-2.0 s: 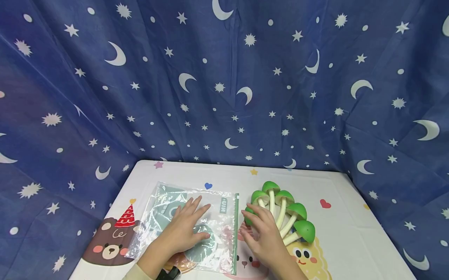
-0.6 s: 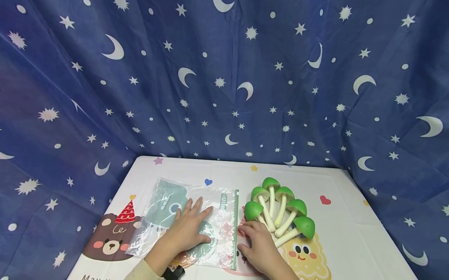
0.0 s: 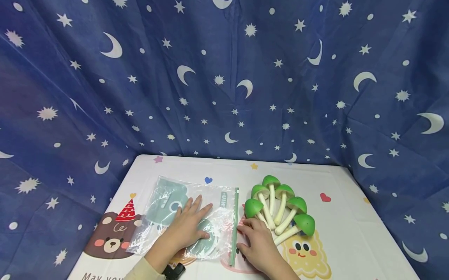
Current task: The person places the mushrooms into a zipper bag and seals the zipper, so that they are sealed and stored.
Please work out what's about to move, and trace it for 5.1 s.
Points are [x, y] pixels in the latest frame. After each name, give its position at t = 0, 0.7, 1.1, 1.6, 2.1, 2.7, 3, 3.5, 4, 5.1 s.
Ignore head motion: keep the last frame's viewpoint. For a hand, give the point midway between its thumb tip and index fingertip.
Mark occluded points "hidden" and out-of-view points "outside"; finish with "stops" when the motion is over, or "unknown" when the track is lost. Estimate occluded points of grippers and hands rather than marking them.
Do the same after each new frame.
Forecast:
left hand: [210, 220] [209, 217] [209, 216] [207, 212] [206, 215] [205, 214] [205, 214] [203, 213] [205, 211] [209, 210]

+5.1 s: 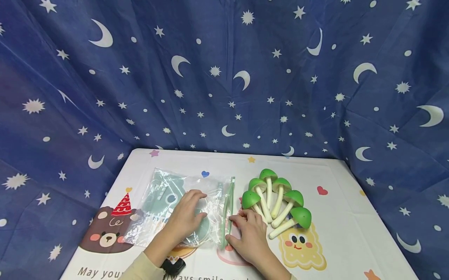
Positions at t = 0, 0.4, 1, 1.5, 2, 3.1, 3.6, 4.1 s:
left hand: [206, 204] [210, 206] [210, 205] [209, 204] [213, 206] [222, 211] stops

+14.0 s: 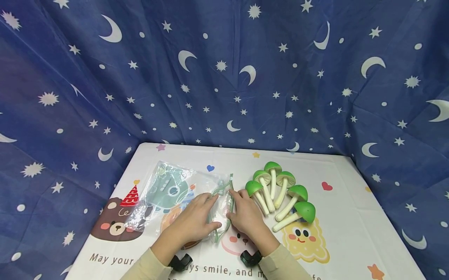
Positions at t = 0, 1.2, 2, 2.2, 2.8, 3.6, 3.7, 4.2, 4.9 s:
right hand: [228, 201] [228, 202] [228, 201] [228, 201] [228, 203] [229, 206] [229, 206] [235, 199] [248, 191]

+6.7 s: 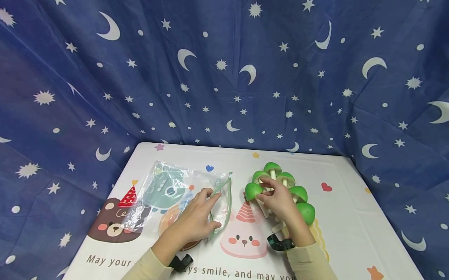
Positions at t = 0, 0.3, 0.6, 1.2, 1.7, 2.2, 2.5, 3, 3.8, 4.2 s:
green-capped toy mushroom: [257, 197] [257, 197] [257, 197] [256, 197] [255, 199] [250, 200] [247, 201] [238, 203] [229, 203] [229, 201]
right hand: [259, 187] [257, 187] [258, 186] [256, 186] [256, 187] [253, 189] [251, 191] [243, 194] [233, 195] [233, 193]

